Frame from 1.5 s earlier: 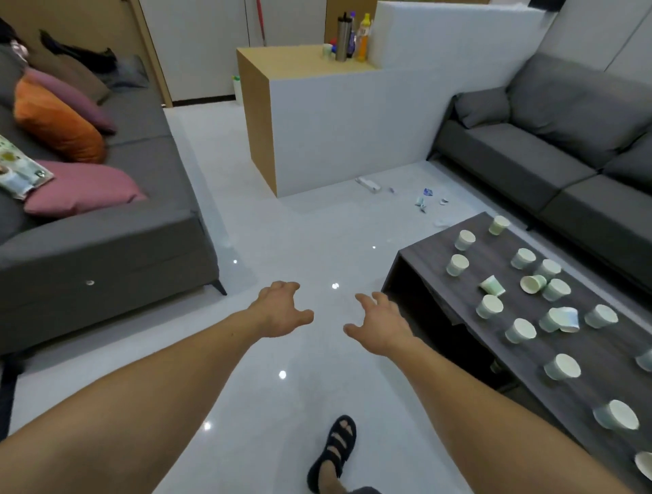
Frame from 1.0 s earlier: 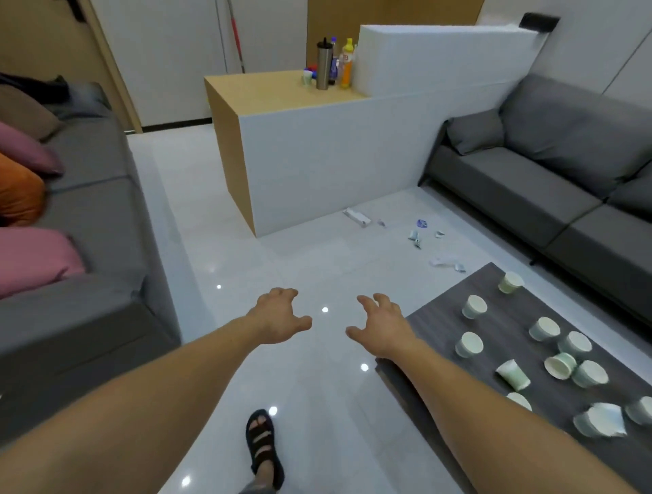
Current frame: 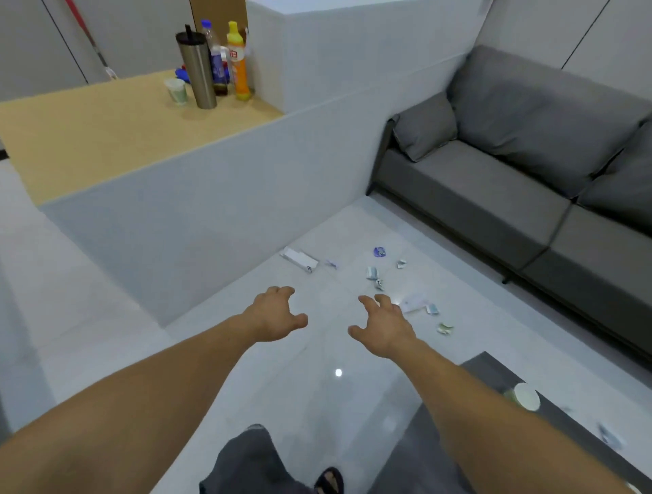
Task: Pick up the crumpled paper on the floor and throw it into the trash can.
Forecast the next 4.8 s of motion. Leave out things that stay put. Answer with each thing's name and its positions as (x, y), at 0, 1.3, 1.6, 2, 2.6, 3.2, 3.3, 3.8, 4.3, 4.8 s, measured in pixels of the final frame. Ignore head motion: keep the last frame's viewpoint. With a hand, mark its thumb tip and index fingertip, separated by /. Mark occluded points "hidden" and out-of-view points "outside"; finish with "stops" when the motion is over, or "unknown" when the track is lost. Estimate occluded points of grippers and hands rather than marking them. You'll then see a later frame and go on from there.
small crumpled white and blue paper cup: (379, 284) (379, 284) (379, 284) (365, 277) (338, 280) (327, 234) (321, 226) (301, 226) (237, 390) outside
flattened white and blue paper cup: (372, 273) (372, 273) (372, 273) (372, 273) (369, 276) (347, 227) (342, 218) (322, 204) (243, 328) outside
left hand: (306, 316)/(290, 287) (372, 245)/(364, 242) (363, 275)/(355, 274) (368, 269)/(362, 270) (344, 278)/(338, 277) (330, 229)/(327, 228) (324, 222)/(320, 220) (307, 222)/(294, 221) (250, 381)/(214, 394) outside
right hand: (350, 325)/(362, 295) (383, 254)/(388, 249) (376, 287)/(381, 280) (362, 277)/(365, 272) (370, 282)/(367, 273) (346, 231)/(341, 222) (342, 222)/(336, 213) (328, 208)/(309, 201) (257, 330)/(214, 338) outside

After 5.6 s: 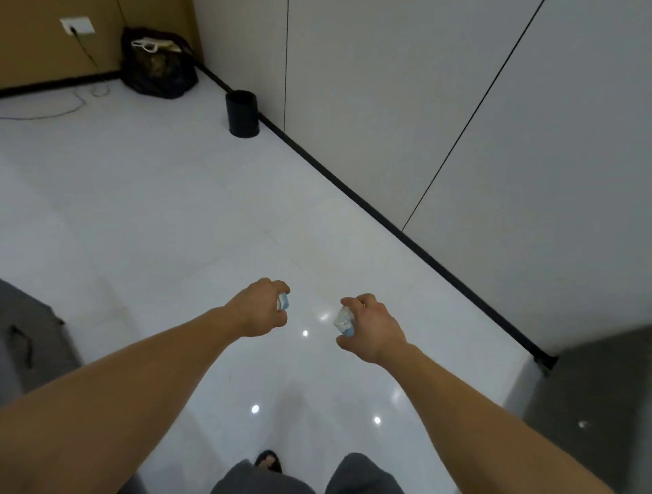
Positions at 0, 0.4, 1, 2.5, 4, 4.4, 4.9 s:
small crumpled white and blue paper cup: (282, 301) (248, 189) (201, 93) (210, 5) (234, 51) hidden hidden
flattened white and blue paper cup: (344, 321) (295, 194) (236, 98) (221, 7) hidden hidden hidden
left hand: (286, 313)/(286, 288) (251, 194)/(249, 181) (205, 96)/(201, 88) (206, 4)/(208, 3) (233, 48)/(230, 51) (230, 11)/(230, 17) (253, 11)/(262, 17)
right hand: (339, 336)/(343, 298) (292, 206)/(292, 183) (236, 107)/(234, 92) (220, 13)/(225, 8) (238, 60)/(245, 58) (230, 22)/(241, 22) (244, 22)/(261, 26)

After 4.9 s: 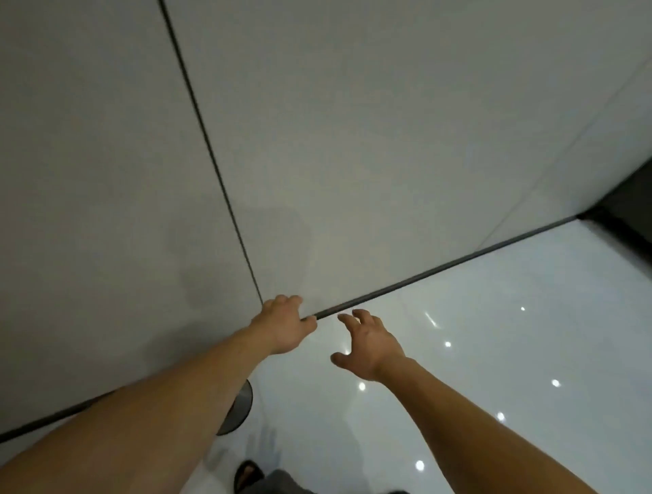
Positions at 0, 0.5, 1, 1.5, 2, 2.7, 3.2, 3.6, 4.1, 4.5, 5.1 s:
left hand: (316, 315)/(298, 295) (620, 361)/(594, 327) outside outside outside outside outside outside outside outside outside
right hand: (331, 353)/(341, 309) (641, 409)/outside outside outside outside outside outside outside outside outside outside

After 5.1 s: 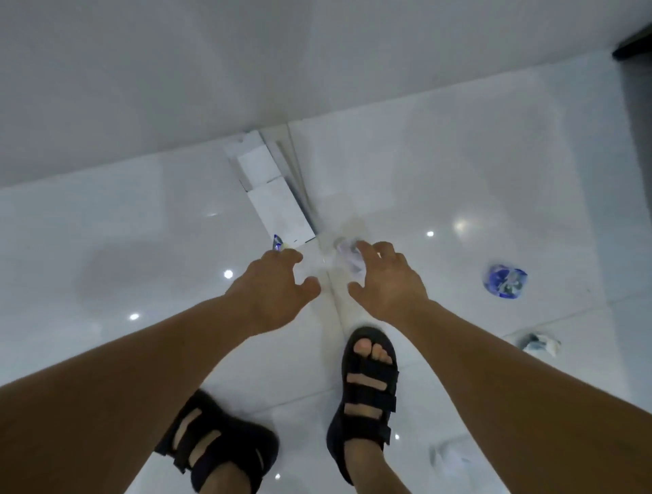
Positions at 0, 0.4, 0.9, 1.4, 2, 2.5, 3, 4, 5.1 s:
crumpled pale lilac paper: (348, 253) (325, 266) (203, 282) (105, 307) hidden hidden hidden hidden hidden
open white cardboard box: (273, 194) (273, 194) (267, 190) (236, 233) hidden hidden hidden hidden hidden
left hand: (316, 277)/(298, 251) (312, 279)/(294, 262) (205, 268)/(207, 262) (101, 298)/(112, 288) unknown
right hand: (352, 281)/(359, 239) (326, 282)/(326, 254) (250, 245)/(281, 194) (217, 284)/(226, 212) unknown

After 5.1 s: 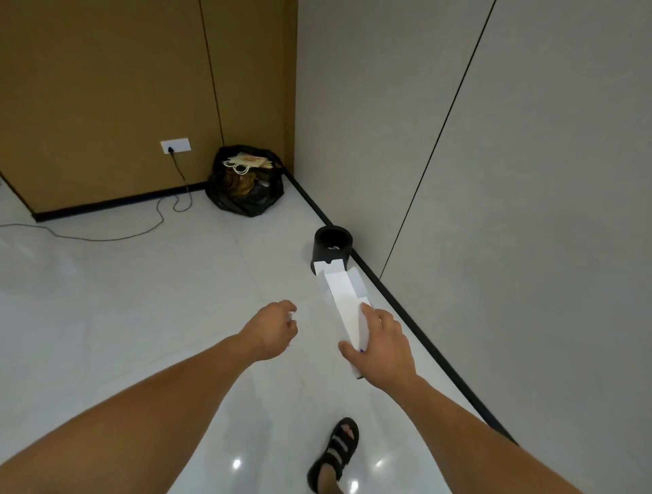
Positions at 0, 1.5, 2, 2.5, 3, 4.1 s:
crumpled pale lilac paper: (291, 317) (333, 210) hidden hidden hidden hidden
open white cardboard box: (346, 305) (342, 208) (334, 230) (333, 232) (332, 232) (335, 218)
left hand: (291, 320)/(294, 311) (335, 208)/(335, 211) (326, 226)/(324, 227) (328, 219)/(327, 219) (327, 220)/(326, 219) (328, 203)/(328, 203)
right hand: (340, 340)/(364, 305) (336, 214)/(348, 211) (327, 235)/(340, 235) (336, 230)/(343, 222) (336, 233)/(339, 227) (334, 222)/(345, 222)

